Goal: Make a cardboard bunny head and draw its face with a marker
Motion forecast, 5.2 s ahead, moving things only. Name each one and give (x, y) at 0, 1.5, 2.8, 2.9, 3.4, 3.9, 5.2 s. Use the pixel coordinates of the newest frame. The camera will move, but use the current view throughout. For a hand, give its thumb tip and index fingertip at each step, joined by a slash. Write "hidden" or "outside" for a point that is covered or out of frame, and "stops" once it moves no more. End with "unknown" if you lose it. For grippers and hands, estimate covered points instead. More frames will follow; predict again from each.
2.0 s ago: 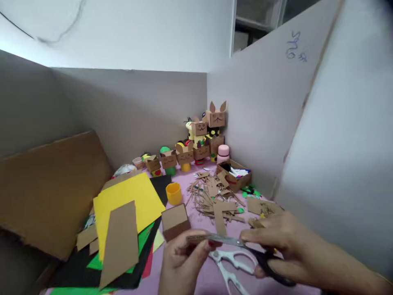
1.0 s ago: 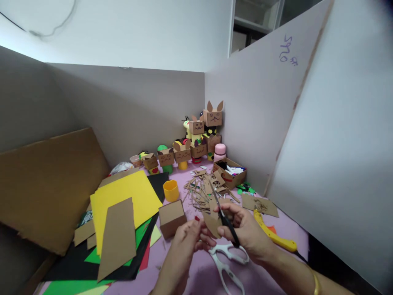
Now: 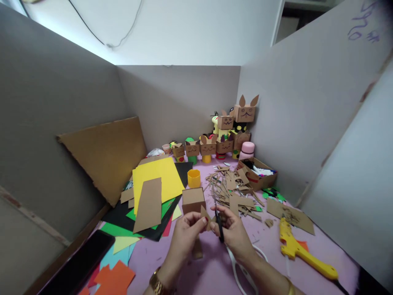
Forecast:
black-handled scissors: (219, 221) (234, 225) stops
leaf-shaped cardboard ear: (204, 214) (209, 225) (206, 222) (205, 222) (203, 224) (205, 226) (186, 194)
leaf-shaped cardboard ear: (210, 225) (212, 231) (215, 221) (215, 221) (214, 223) (216, 225) (210, 194)
left hand: (209, 218)/(207, 224) (212, 228)/(210, 231) (207, 226)/(206, 224) (208, 226)/(206, 225) (214, 232)/(209, 225) (215, 234)/(210, 228) (186, 196)/(185, 197)
right hand: (207, 222)/(211, 210) (211, 230)/(214, 232) (215, 224)/(219, 225) (214, 225)/(219, 225) (212, 230)/(216, 230) (212, 232)/(212, 230) (204, 198)/(206, 195)

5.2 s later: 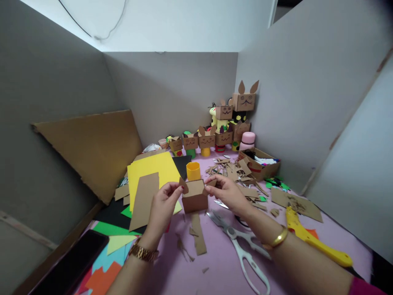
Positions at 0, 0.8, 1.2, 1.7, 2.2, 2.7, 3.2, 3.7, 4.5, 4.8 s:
leaf-shaped cardboard ear: (211, 184) (202, 187) stops
left hand: (184, 187)/(183, 189) (186, 192)/(186, 192) (185, 193)/(186, 192) (186, 196)/(188, 193) (185, 196)/(187, 193) (186, 196)/(187, 193) (185, 196)/(187, 193) (183, 194)/(185, 197) stops
right hand: (205, 188)/(206, 186) (201, 187)/(200, 188) (200, 189)/(200, 193) (201, 191)/(201, 194) (202, 192)/(203, 196) stops

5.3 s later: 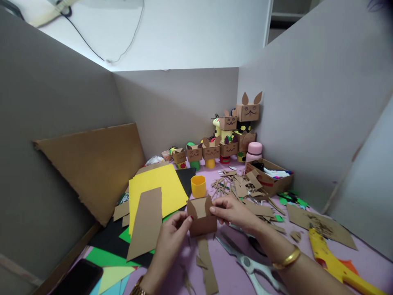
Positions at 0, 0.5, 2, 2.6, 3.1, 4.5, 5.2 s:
leaf-shaped cardboard ear: (191, 209) (191, 209) (191, 210) (191, 210) (191, 210) (210, 224) (209, 227)
leaf-shaped cardboard ear: (208, 206) (210, 206) (210, 205) (210, 206) (210, 207) (222, 223) (219, 271)
left hand: (192, 217)/(192, 222) (192, 217)/(193, 221) (193, 217)/(194, 220) (192, 218)/(192, 223) (193, 217)/(192, 222) (212, 233)/(210, 244) (213, 236)/(209, 249)
right hand: (208, 209)/(215, 218) (210, 212)/(214, 218) (212, 206)/(218, 219) (212, 206)/(217, 220) (212, 207)/(220, 220) (223, 222)/(234, 240) (222, 272)/(233, 285)

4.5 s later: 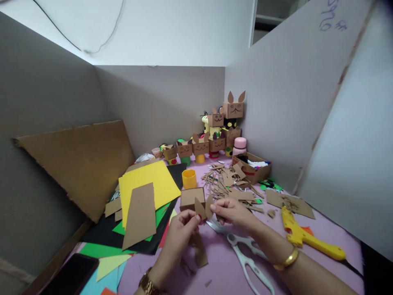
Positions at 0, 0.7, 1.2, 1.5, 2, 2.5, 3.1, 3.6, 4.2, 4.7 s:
black-handled scissors: (232, 213) (232, 213) (232, 213) (232, 213) (232, 213) (232, 213) (231, 220) (229, 211) (209, 229) (212, 224)
leaf-shaped cardboard ear: (200, 208) (199, 211) (202, 214) (205, 217) (200, 218) (181, 208) (180, 211) (178, 212) (181, 221) (186, 225)
leaf-shaped cardboard ear: (209, 206) (208, 246) (212, 215) (211, 217) (207, 218) (189, 206) (189, 207) (189, 207) (190, 211) (194, 215)
left hand: (201, 215)/(200, 225) (202, 218)/(199, 229) (205, 222)/(202, 230) (208, 226)/(206, 235) (207, 223)/(204, 233) (191, 210)/(189, 208) (190, 210)/(189, 209) (189, 211)/(187, 212) (191, 214)/(183, 217) (201, 219)/(190, 218)
right hand: (210, 205)/(220, 219) (211, 247)/(219, 256) (211, 216)/(222, 228) (210, 217)/(221, 230) (211, 214)/(218, 231) (250, 265)/(240, 249) (249, 218)/(237, 217) (238, 228)/(232, 211) (212, 264)/(204, 239) (213, 257)/(207, 233)

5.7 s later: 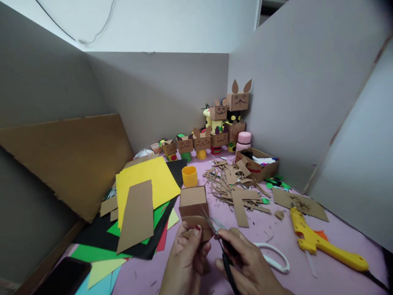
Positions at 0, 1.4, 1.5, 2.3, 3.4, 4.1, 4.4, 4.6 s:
black-handled scissors: (221, 243) (226, 243) (226, 243) (225, 240) (228, 236) (233, 235) (238, 231) (240, 229)
leaf-shaped cardboard ear: (192, 234) (203, 234) (204, 234) (203, 233) (199, 231) (216, 244) (216, 244) (207, 242)
leaf-shaped cardboard ear: (198, 225) (197, 220) (198, 220) (197, 220) (194, 217) (208, 229) (209, 229) (217, 233)
left hand: (207, 226)/(194, 222) (207, 226)/(197, 220) (207, 226)/(198, 220) (205, 225)/(194, 220) (198, 224)/(191, 221) (217, 235)/(212, 232) (217, 233)/(211, 236) (222, 240)/(212, 243)
right hand: (218, 263)/(211, 236) (226, 260)/(215, 235) (226, 261)/(215, 235) (223, 264)/(213, 236) (221, 251)/(216, 234) (216, 256)/(220, 230) (221, 247)/(226, 224) (223, 240)/(228, 219)

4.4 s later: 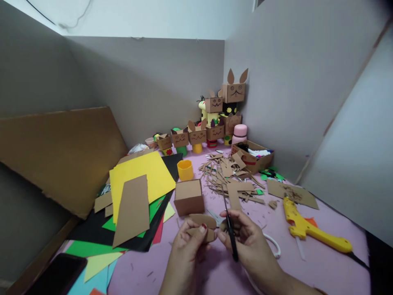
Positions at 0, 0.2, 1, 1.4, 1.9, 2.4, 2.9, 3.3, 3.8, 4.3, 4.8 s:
black-handled scissors: (229, 224) (232, 221) (222, 229) (230, 222) (233, 222) (231, 223) (218, 237) (218, 235) (219, 235) (220, 235) (222, 237)
leaf-shaped cardboard ear: (209, 236) (200, 235) (208, 235) (213, 240) (213, 236) (205, 229) (188, 224) (189, 223) (190, 223) (190, 222) (192, 220)
leaf-shaped cardboard ear: (203, 221) (210, 225) (203, 221) (207, 224) (201, 223) (216, 235) (201, 227) (203, 228) stops
left hand: (211, 225)/(204, 228) (215, 232)/(205, 235) (207, 225)/(205, 228) (210, 229)/(207, 232) (207, 228)/(203, 232) (218, 234)/(213, 226) (198, 222)/(190, 220) (202, 223)/(193, 220) (203, 225)/(193, 222) (203, 224)/(193, 221) (203, 222)/(198, 222)
right hand: (214, 239)/(219, 217) (217, 232)/(222, 211) (208, 250)/(215, 223) (214, 241)/(223, 214) (217, 236)/(224, 213) (216, 234)/(222, 214) (213, 266)/(211, 242) (214, 262)/(211, 240) (214, 260)/(211, 241) (215, 258)/(213, 244) (217, 258)/(215, 248)

